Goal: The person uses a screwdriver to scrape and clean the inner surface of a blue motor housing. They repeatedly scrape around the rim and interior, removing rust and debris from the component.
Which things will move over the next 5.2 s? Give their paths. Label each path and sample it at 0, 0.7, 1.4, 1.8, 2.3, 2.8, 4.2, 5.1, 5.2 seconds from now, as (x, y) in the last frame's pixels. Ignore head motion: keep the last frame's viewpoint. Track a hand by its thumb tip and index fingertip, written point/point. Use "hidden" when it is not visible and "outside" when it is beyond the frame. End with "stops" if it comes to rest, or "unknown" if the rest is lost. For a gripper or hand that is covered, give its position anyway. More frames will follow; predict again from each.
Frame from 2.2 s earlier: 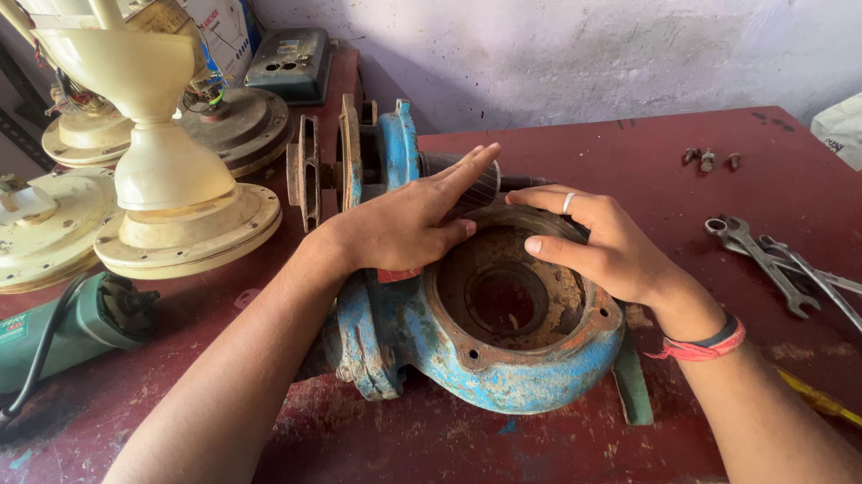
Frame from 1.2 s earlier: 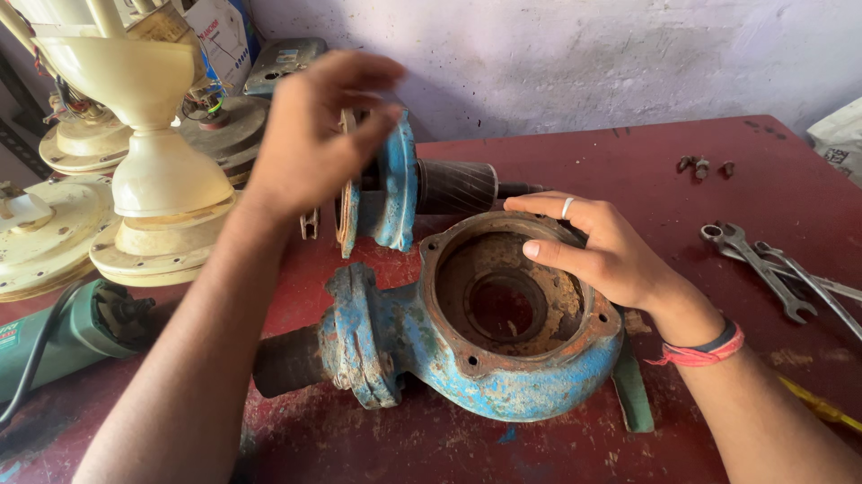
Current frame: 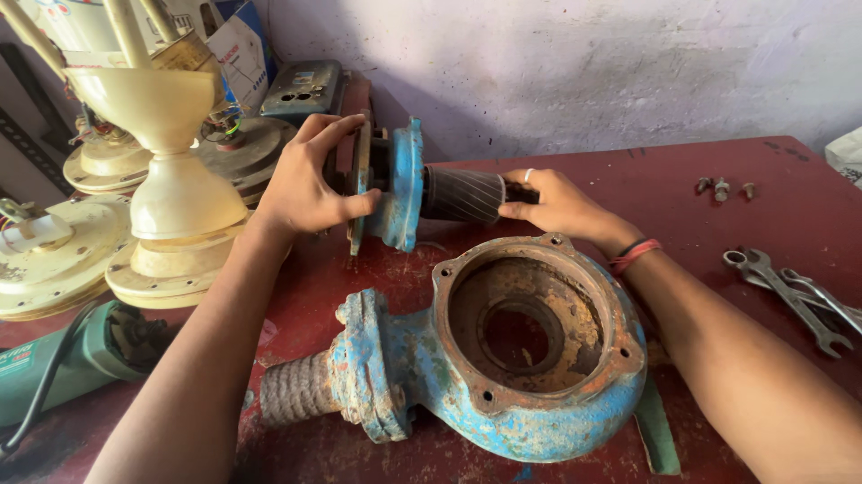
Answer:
rusty blue pump housing: (501, 350) (501, 350) (503, 349) (502, 352) (505, 352) (504, 351) (502, 320) (504, 295) (505, 294)
rotor shaft with impeller and blue flange: (401, 188) (403, 190) (415, 175) stops
left hand: (374, 203)/(359, 118) (394, 187)/(389, 121) (477, 270)/(502, 236) (479, 272)/(503, 238) (479, 275)/(500, 245) (478, 276)/(497, 244) (446, 326)/(436, 301) (489, 228)/(480, 199) (491, 229)/(483, 182)
right hand: (502, 209)/(494, 181) (551, 212)/(540, 198) (547, 239)/(534, 231) (552, 235)/(532, 237) (553, 241)/(537, 241) (554, 241)/(537, 242) (564, 257)/(535, 216) (698, 227)/(690, 215) (727, 296)/(730, 270)

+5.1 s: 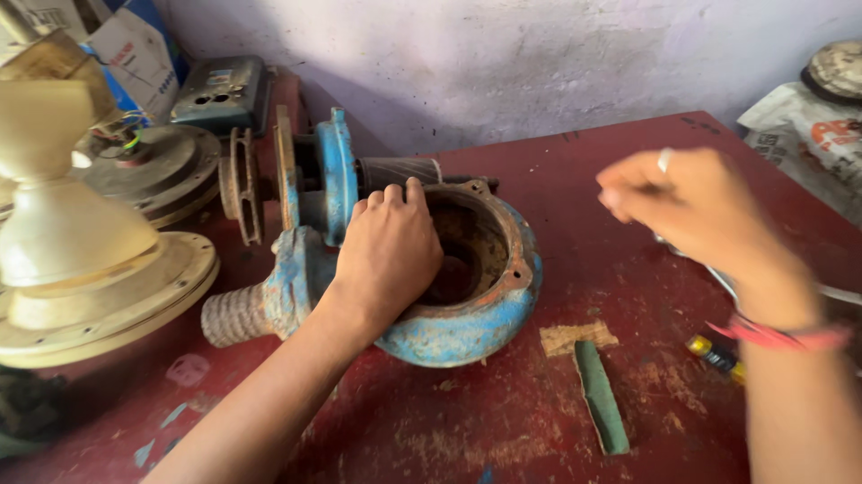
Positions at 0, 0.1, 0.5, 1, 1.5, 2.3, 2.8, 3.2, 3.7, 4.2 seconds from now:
rusty blue pump housing: (442, 289) (442, 289) (442, 288) (433, 288) stops
yellow screwdriver with black tape: (734, 367) (734, 367) (767, 384) (564, 111) (465, 128) (451, 129) (480, 125) (480, 87) (502, 119) (550, 152)
left hand: (418, 223)/(406, 193) (420, 224)/(406, 176) (413, 229)/(405, 176) (404, 214)/(408, 199) (370, 195)/(369, 181) (373, 195)/(377, 185) (367, 186)/(366, 173) (378, 200)/(373, 184) (383, 204)/(372, 185) (275, 132)/(255, 108)
right hand: (619, 201)/(612, 190) (652, 265)/(654, 239) (757, 382)/(749, 359) (574, 131)/(554, 81) (479, 186)/(485, 168) (497, 153)/(498, 143) (498, 118)/(488, 124) (492, 121)/(493, 115) (503, 161)/(514, 148) (509, 127)/(494, 140)

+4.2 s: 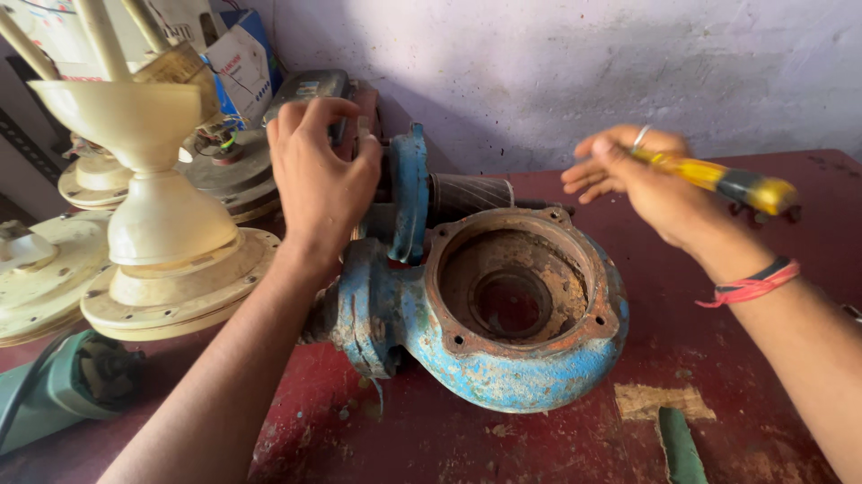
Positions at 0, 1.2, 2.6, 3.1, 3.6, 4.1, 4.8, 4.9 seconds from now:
rusty blue pump housing: (498, 315) (498, 315) (495, 346) (499, 339) stops
rotor shaft with impeller and blue flange: (409, 194) (391, 204) (404, 170) stops
yellow screwdriver with black tape: (680, 167) (704, 175) (711, 179) (726, 213) (712, 217) (716, 258) (730, 275) (752, 274)
left hand: (361, 137)/(346, 114) (358, 147)/(327, 133) (537, 388)/(529, 370) (480, 249)/(500, 219) (488, 242)/(498, 219) (484, 242)/(500, 221) stops
right hand: (597, 146)/(577, 158) (609, 156)/(576, 163) (600, 190)/(565, 210) (604, 238)/(600, 228) (593, 239)/(591, 230) (585, 250)/(585, 242) (605, 254)/(604, 250) (609, 253)/(608, 251)

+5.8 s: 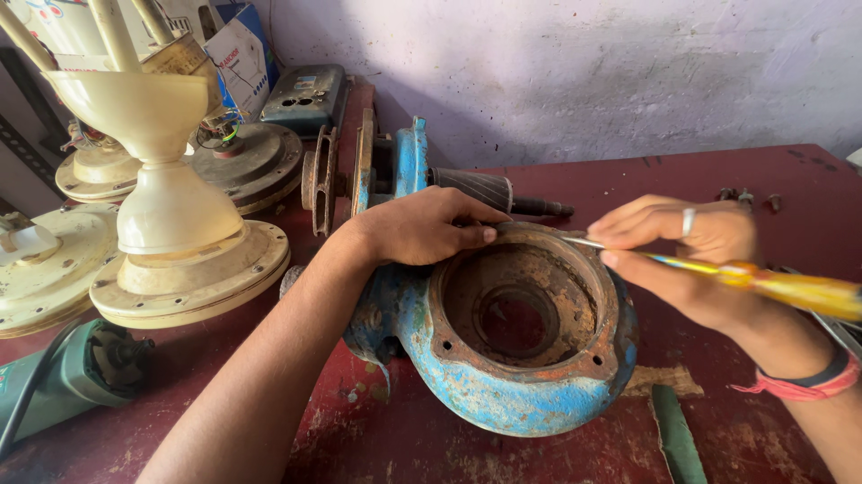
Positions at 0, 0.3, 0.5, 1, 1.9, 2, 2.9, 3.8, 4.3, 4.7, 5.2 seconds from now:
yellow screwdriver with black tape: (738, 276) (735, 277) (754, 277) (757, 275) (753, 289) (753, 293) (748, 291) (773, 288) (768, 278) (762, 280) (777, 271)
right hand: (603, 255)/(608, 251) (608, 254)/(612, 249) (614, 252)/(619, 253) (611, 249)/(615, 245) (613, 249)/(615, 242) (616, 250)/(614, 245) (612, 247)/(611, 241) (622, 248)/(618, 242) stops

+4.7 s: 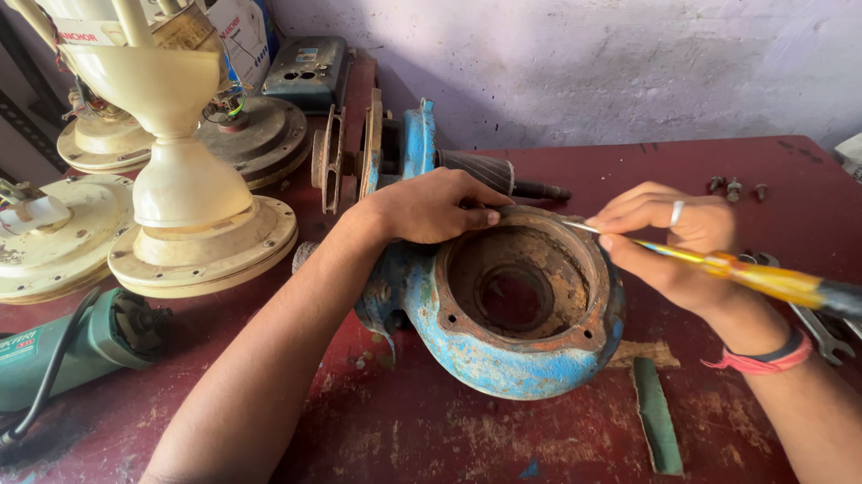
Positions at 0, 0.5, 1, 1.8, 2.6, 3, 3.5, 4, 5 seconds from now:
yellow screwdriver with black tape: (727, 266) (741, 258) (725, 257) (726, 264) (717, 231) (704, 196) (707, 194) (715, 185) (696, 185)
right hand: (604, 236)/(603, 230) (610, 235)/(609, 233) (605, 234)/(605, 228) (604, 235)/(602, 230) (595, 224)/(592, 221) (587, 213)/(578, 208) (589, 215)/(581, 208) (586, 218)/(577, 211) (580, 213)/(573, 211)

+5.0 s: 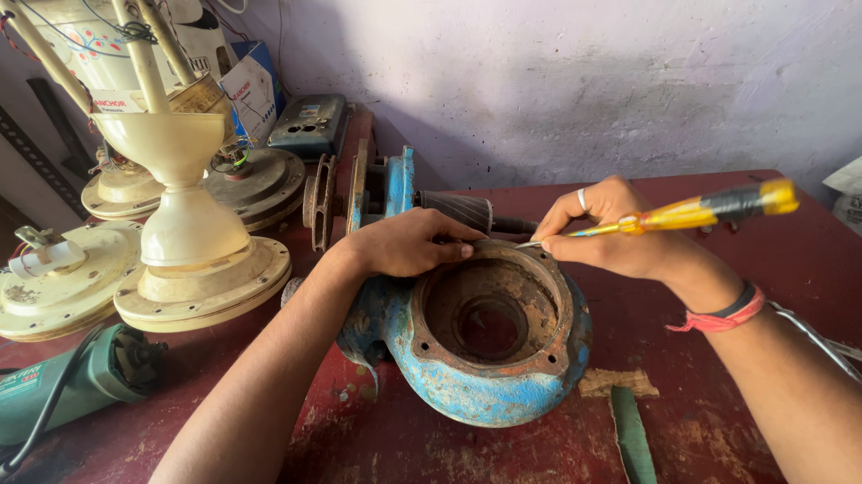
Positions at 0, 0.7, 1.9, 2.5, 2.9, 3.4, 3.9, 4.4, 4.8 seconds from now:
yellow screwdriver with black tape: (649, 221) (647, 220) (679, 251) (672, 223) (658, 233) (664, 228) (676, 216) (673, 221) (664, 229)
right hand: (548, 247)/(542, 246) (548, 245)/(540, 241) (568, 255)/(559, 253) (561, 252)/(552, 246) (559, 252)/(549, 246) (559, 246)/(550, 241) (568, 249)/(561, 248) (562, 248)/(556, 245) (558, 248)/(552, 243)

